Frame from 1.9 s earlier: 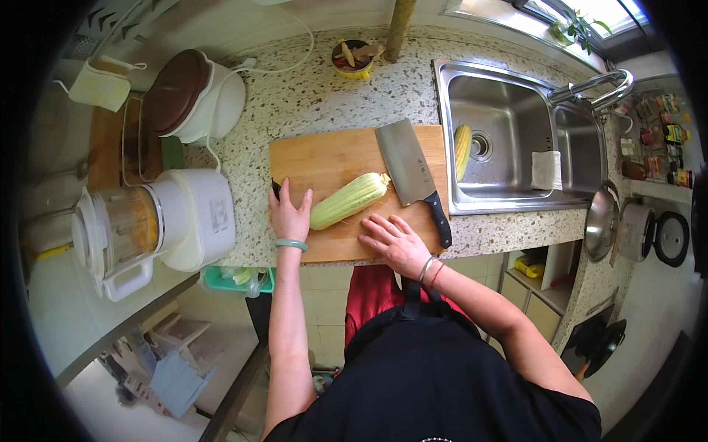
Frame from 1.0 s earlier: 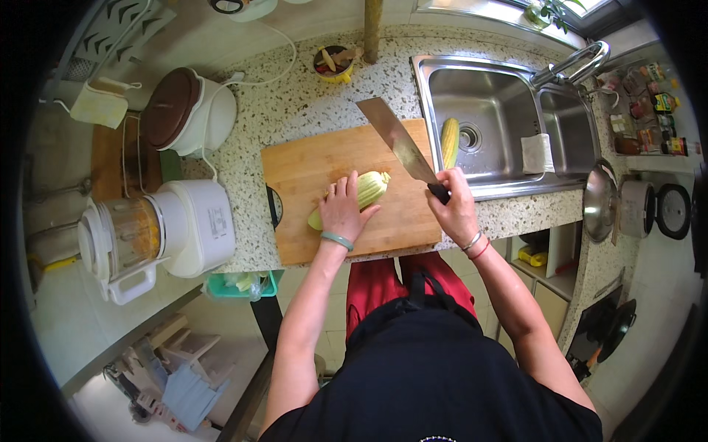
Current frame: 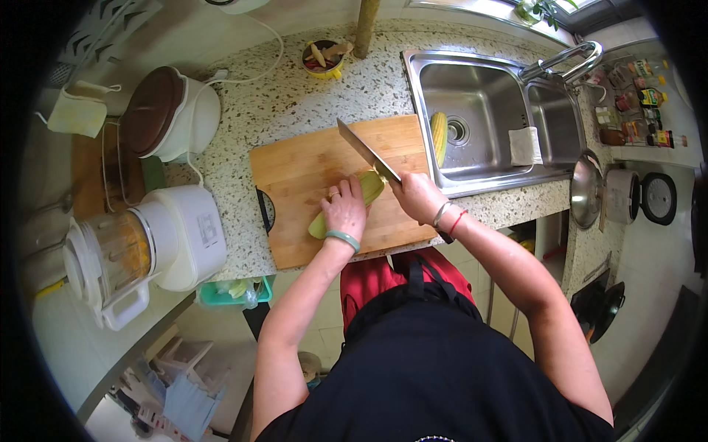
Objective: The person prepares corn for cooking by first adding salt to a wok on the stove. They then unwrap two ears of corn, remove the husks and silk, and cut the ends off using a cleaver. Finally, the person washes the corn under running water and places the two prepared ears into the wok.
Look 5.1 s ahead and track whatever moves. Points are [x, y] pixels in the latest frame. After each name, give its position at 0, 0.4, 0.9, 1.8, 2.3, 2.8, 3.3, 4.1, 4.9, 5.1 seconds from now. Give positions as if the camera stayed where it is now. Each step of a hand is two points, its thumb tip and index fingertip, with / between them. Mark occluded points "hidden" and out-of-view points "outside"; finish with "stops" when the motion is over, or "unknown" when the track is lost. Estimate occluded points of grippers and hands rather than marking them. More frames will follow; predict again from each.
corn ear in pale green husk: [347, 203] [347, 200] [342, 199] [335, 196] [320, 191] stops
cleaver with black handle: [374, 158] [373, 154] [377, 153] [401, 152] [392, 147] [395, 149] stops
small corn stem stub: hidden hidden hidden [377, 173] [381, 179] [384, 186] [378, 202] [230, 304] hidden hidden
left hand: [364, 205]/[349, 178] [365, 201]/[348, 179] [360, 199]/[345, 175] [353, 198]/[337, 170] [378, 186]/[379, 166] [387, 187]/[387, 177] [358, 202]/[374, 193] [226, 316]/[234, 301] [447, 129]/[446, 124] [443, 133]/[435, 132]
right hand: [390, 180]/[402, 190] [384, 171]/[397, 186] [385, 179]/[392, 188] [406, 171]/[408, 186] [404, 178]/[419, 151] [400, 186]/[415, 155] [418, 172]/[389, 172] [235, 274]/[241, 285] [491, 135]/[465, 126] [480, 138]/[457, 136]

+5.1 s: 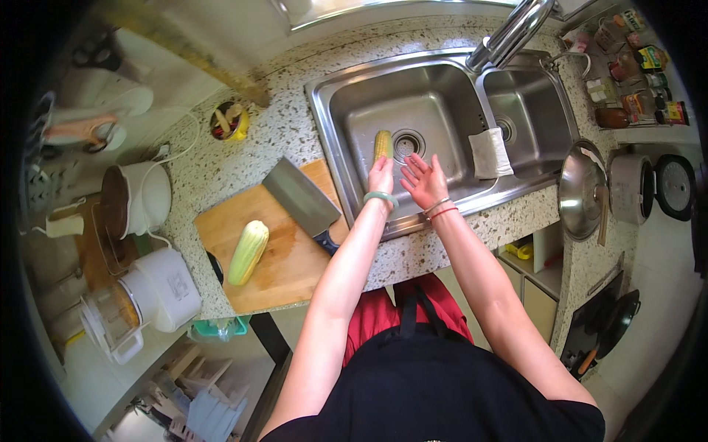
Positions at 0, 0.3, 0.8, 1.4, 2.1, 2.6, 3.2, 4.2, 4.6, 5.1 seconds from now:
yellow partly husked corn ear: [383, 155] [381, 161] [412, 148] [293, 265] [293, 259] stops
cleaver with black handle: [309, 207] [309, 207] [309, 207] [309, 207] [315, 198] [299, 213] [299, 213] [298, 210] [291, 219] [289, 225]
left hand: [384, 157]/[380, 154] [373, 163]/[373, 166] [411, 165]/[400, 153] [319, 269]/[310, 234] [310, 261]/[287, 235] [310, 259]/[289, 233] [309, 259]/[289, 237] stops
right hand: [431, 153]/[407, 154] [407, 156]/[396, 169] [406, 162]/[404, 160] [318, 261]/[316, 235] [344, 238]/[345, 212] [328, 246]/[337, 244] [326, 245]/[335, 244] [323, 243]/[333, 245] [325, 250]/[331, 244] [319, 247]/[335, 247]

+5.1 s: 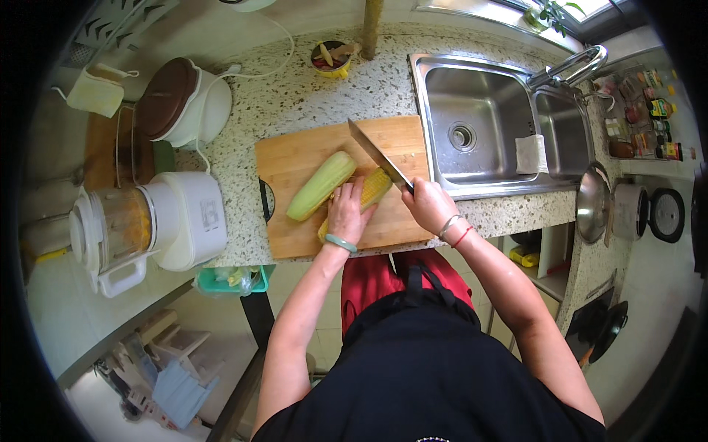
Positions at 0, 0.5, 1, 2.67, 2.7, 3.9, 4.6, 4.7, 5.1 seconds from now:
yellow partly husked corn ear: [357, 202] [356, 196] [355, 207] [365, 211] [365, 211] [360, 223] [357, 202] [357, 202] [352, 207]
cleaver with black handle: [383, 161] [396, 157] [396, 147] [400, 157] stops
bunch of green corn husk leaves: hidden hidden hidden hidden hidden [382, 166] [329, 212] [322, 218] [327, 233]
left hand: [372, 205]/[362, 178] [370, 199]/[359, 172] [372, 211]/[358, 181] [377, 220]/[369, 187] [377, 220]/[368, 187] [369, 235]/[385, 206] [343, 220]/[349, 203] [326, 219]/[334, 206] [346, 226]/[348, 225]
right hand: [405, 189]/[415, 195] [410, 177]/[409, 188] [405, 185]/[418, 163] [397, 178]/[398, 197] [397, 178]/[398, 198] [425, 143]/[413, 163] [375, 213]/[367, 208] [361, 230]/[359, 219] [381, 216]/[368, 189]

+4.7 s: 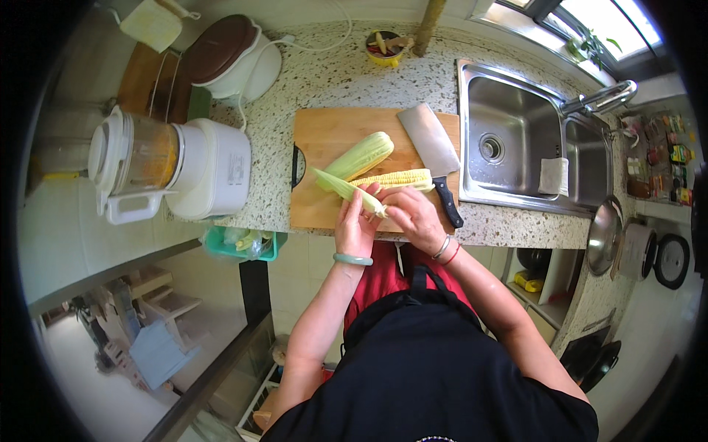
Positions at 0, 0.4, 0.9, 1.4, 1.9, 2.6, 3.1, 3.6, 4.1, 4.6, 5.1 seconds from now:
yellow partly husked corn ear: [391, 181] [380, 191] [391, 187] [413, 165] [425, 164] [415, 163] [419, 162] [408, 160] [412, 160] [410, 171] [410, 171]
bunch of green corn husk leaves: [352, 192] [349, 212] [347, 172] [391, 162] [373, 176] [389, 180] [368, 190] [379, 178] [337, 207] [296, 230] [250, 252]
left hand: [355, 195]/[364, 185] [371, 208]/[373, 208] [376, 190]/[385, 186] [416, 186]/[407, 179] [401, 182]/[402, 179] [409, 184]/[399, 182] [388, 194]/[392, 197] [378, 191]/[370, 184] [363, 216]/[361, 216] [301, 216]/[313, 211] [236, 236]/[237, 241]
right hand: [389, 209]/[389, 199] [406, 205]/[398, 177] [401, 202]/[401, 182] [421, 173]/[419, 165] [442, 168]/[414, 167] [424, 172]/[416, 164] [412, 179]/[429, 162] [406, 184]/[426, 157] [410, 184]/[428, 156] [305, 210]/[301, 209] [228, 241]/[238, 242]

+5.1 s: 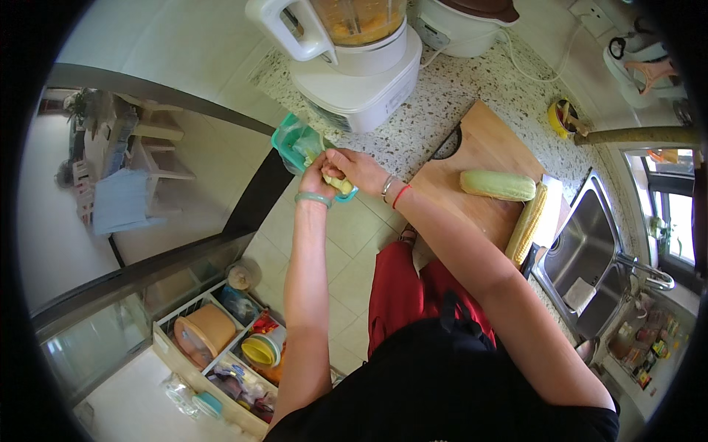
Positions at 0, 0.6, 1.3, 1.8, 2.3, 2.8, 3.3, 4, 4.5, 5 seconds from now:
corn ear in pale green husk: [498, 185] [498, 185] [498, 185] [495, 180] [563, 210] [604, 264] [603, 249] [585, 259] [589, 250] [580, 259]
bunch of green corn husk leaves: [335, 180] [327, 167] [317, 152] [317, 152] [317, 152] hidden hidden hidden hidden hidden
left hand: [322, 152]/[323, 158] [318, 152]/[323, 153] [317, 153]/[304, 145] [492, 196]/[501, 166] [570, 215]/[563, 196] [607, 246]/[608, 262] [604, 238]/[607, 245] [580, 275]/[589, 249] [594, 223]/[582, 208] [583, 231]/[577, 227]
right hand: [329, 154]/[329, 162] [345, 184]/[358, 186] [385, 179]/[379, 174] [561, 205]/[543, 193] [588, 248]/[580, 234] [621, 280]/[617, 274] [630, 266]/[624, 266] [595, 243]/[587, 241] [597, 265]/[589, 257] [589, 272]/[588, 263]

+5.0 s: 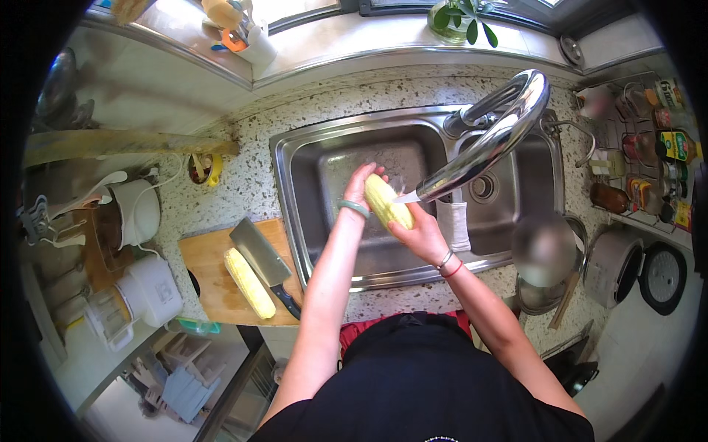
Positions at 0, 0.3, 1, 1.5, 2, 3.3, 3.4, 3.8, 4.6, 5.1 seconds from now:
corn ear in pale green husk: [388, 203] [387, 197] [396, 206] [398, 191] [394, 194] [386, 224] [385, 231] [399, 234] [569, 412] [556, 402]
left hand: [376, 163]/[374, 162] [344, 168]/[375, 158] [358, 163]/[383, 162] [382, 168]/[399, 171] [367, 174]/[397, 172] [360, 210]/[361, 200] [365, 214]/[365, 203] [392, 227]/[392, 208] [569, 409]/[579, 399] [555, 400]/[559, 388]
right hand: [393, 220]/[398, 200] [414, 201]/[385, 203] [424, 216]/[393, 214] [497, 141]/[499, 133] [482, 141]/[486, 131] [375, 230]/[400, 208] [373, 233]/[401, 214] [389, 244]/[415, 227] [563, 410]/[568, 403] [553, 401]/[553, 400]

